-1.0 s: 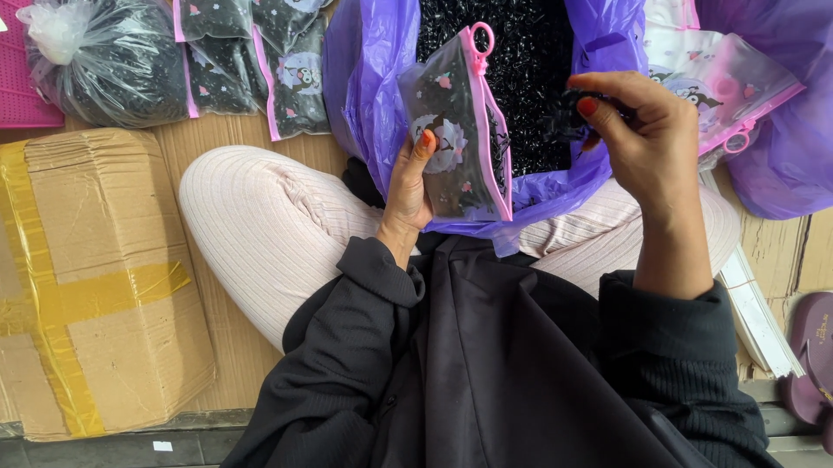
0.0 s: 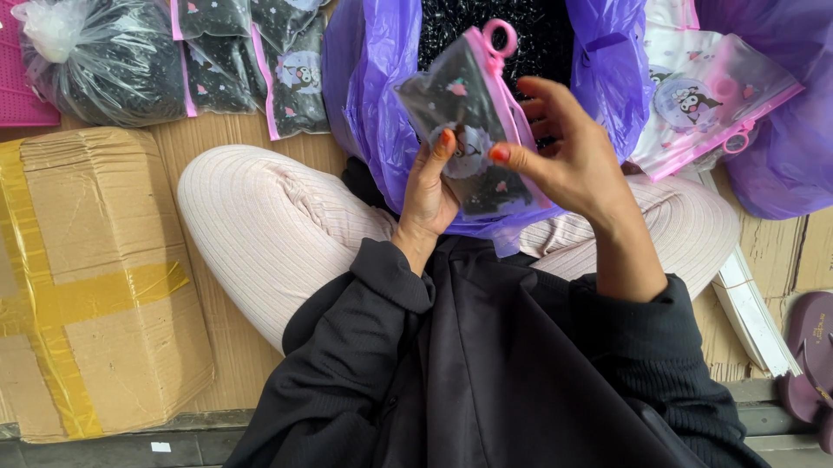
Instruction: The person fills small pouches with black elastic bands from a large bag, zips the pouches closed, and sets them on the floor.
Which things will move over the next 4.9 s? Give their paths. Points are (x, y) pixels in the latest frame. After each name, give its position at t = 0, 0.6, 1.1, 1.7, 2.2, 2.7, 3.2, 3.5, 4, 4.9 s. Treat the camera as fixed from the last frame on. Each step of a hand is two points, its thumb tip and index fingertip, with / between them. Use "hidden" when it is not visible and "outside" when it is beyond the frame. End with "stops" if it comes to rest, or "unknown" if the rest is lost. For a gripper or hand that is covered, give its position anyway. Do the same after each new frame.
clear cartoon pouch with pink zipper: (471, 130) (481, 137) (490, 158) (497, 128) (502, 141) (469, 153) (506, 169) (447, 146) (489, 143) (492, 156)
left hand: (448, 137)/(461, 125) (443, 128)/(441, 99) (485, 127)/(486, 122) (462, 136)/(450, 123) (463, 132)/(451, 125) (414, 145)/(467, 74) (472, 185)/(500, 91) (395, 153)/(457, 102) (453, 153)/(444, 125) (475, 157)/(470, 150)
right hand: (494, 156)/(519, 83) (506, 143)/(509, 104) (484, 136)/(490, 125) (524, 156)/(533, 147) (538, 163)/(538, 161) (532, 154)/(538, 106) (529, 188)/(510, 119) (490, 122)/(507, 67) (543, 130)/(543, 110) (518, 176)/(517, 144)

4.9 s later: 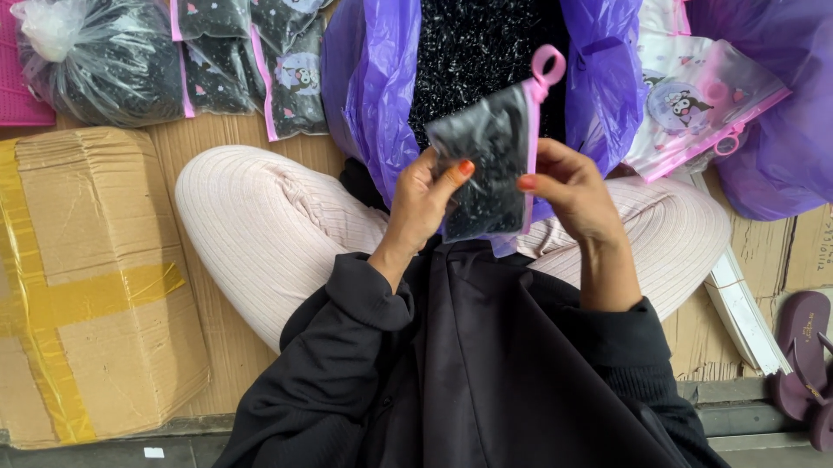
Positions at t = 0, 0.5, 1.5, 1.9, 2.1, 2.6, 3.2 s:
clear cartoon pouch with pink zipper: (488, 162) (492, 178) (480, 188) (486, 170) (493, 168) (486, 134) (466, 147)
left hand: (471, 163)/(466, 157) (466, 149)/(467, 164) (474, 144)/(476, 137) (479, 161)/(479, 145) (482, 180)/(477, 160) (460, 168)/(459, 165) (432, 139)/(424, 105)
right hand: (513, 183)/(512, 150) (494, 170)/(503, 147) (490, 141)/(496, 134) (536, 111)/(517, 116) (522, 126)/(513, 127) (470, 170)/(482, 155) (463, 217)/(479, 153)

